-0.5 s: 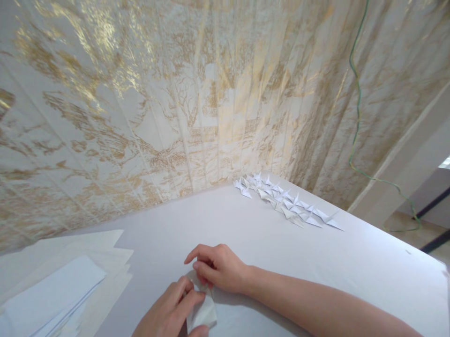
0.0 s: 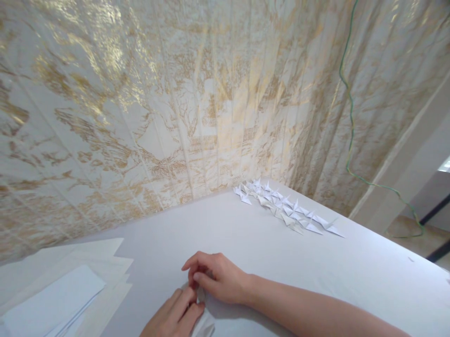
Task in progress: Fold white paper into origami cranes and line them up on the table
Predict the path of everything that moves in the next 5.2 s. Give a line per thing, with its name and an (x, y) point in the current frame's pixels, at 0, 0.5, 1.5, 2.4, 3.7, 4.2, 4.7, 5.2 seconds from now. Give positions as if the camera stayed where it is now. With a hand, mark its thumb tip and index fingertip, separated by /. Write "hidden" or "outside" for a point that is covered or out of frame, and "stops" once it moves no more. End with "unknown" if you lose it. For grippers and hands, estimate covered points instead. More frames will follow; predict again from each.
partly folded white paper: (203, 320) (192, 319) (186, 319) (188, 319) (187, 317) (187, 313) (183, 297) (184, 288)
right hand: (198, 279)/(181, 274) (196, 301)/(186, 298) (196, 309)/(182, 291) (193, 316)/(178, 290) (192, 310)/(178, 288) (193, 305)/(180, 290) (195, 296)/(180, 288) (196, 286)/(192, 287)

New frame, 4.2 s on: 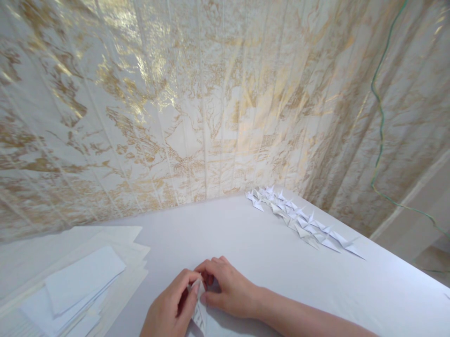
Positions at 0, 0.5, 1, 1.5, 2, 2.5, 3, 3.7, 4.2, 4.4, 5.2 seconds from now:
partly folded white paper: (199, 307) (196, 291) (198, 282) (195, 294) (200, 293) (202, 300) (204, 298) stops
left hand: (199, 284)/(201, 292) (198, 283)/(194, 265) (198, 279)/(191, 264) (206, 292)/(195, 264) (210, 291)/(203, 270) (217, 301)/(213, 287) (216, 301)/(210, 289) (216, 297)/(211, 291) (217, 297)/(210, 292) (217, 295)/(212, 292) (208, 284)/(205, 279)
right hand: (204, 300)/(193, 283) (207, 292)/(194, 281) (209, 282)/(206, 282) (209, 295)/(190, 282) (210, 287)/(197, 292) (207, 289)/(195, 303) (206, 292)/(197, 294) (203, 295)/(194, 295) (205, 297)/(194, 296) (208, 294)/(194, 298) (203, 290)/(197, 295)

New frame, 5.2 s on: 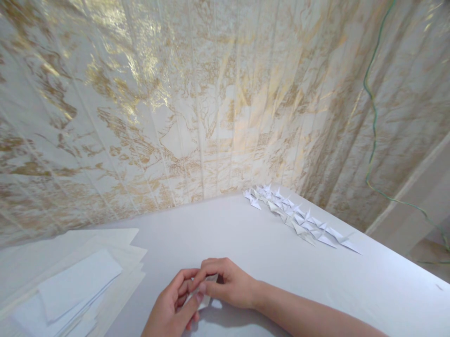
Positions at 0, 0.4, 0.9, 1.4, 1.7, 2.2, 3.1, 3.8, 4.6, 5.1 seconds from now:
partly folded white paper: (205, 297) (202, 293) (200, 291) (199, 297) (199, 291) (201, 290) (198, 288) (200, 294) stops
left hand: (206, 284)/(203, 279) (205, 284)/(202, 276) (203, 283)/(201, 278) (199, 280)/(198, 289) (197, 278)/(195, 286) (200, 280)/(197, 280) (196, 277)/(194, 277) (201, 282)/(198, 285) (201, 283)/(198, 281) (200, 283)/(197, 282)
right hand: (200, 290)/(195, 295) (207, 284)/(199, 295) (202, 278)/(197, 290) (205, 284)/(202, 305) (203, 282)/(194, 279) (205, 260)/(198, 267) (203, 286)/(193, 267) (205, 292)/(191, 272) (200, 278)/(195, 268) (203, 269)/(198, 265)

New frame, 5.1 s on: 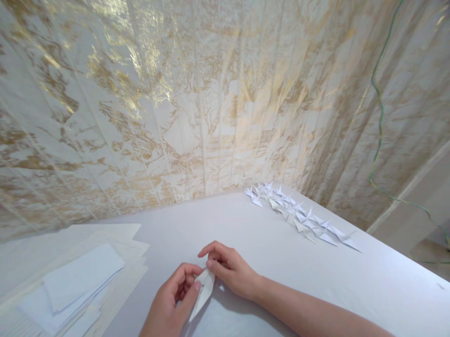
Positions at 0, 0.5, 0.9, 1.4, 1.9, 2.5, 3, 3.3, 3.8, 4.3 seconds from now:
right hand: (205, 264)/(199, 260) (202, 281)/(196, 273) (202, 283)/(195, 276) (203, 283)/(196, 275) (203, 282)/(197, 276) (203, 281)/(197, 276) (203, 281)/(196, 276) (203, 281)/(197, 276) (203, 280)/(197, 275) (203, 269)/(197, 264)

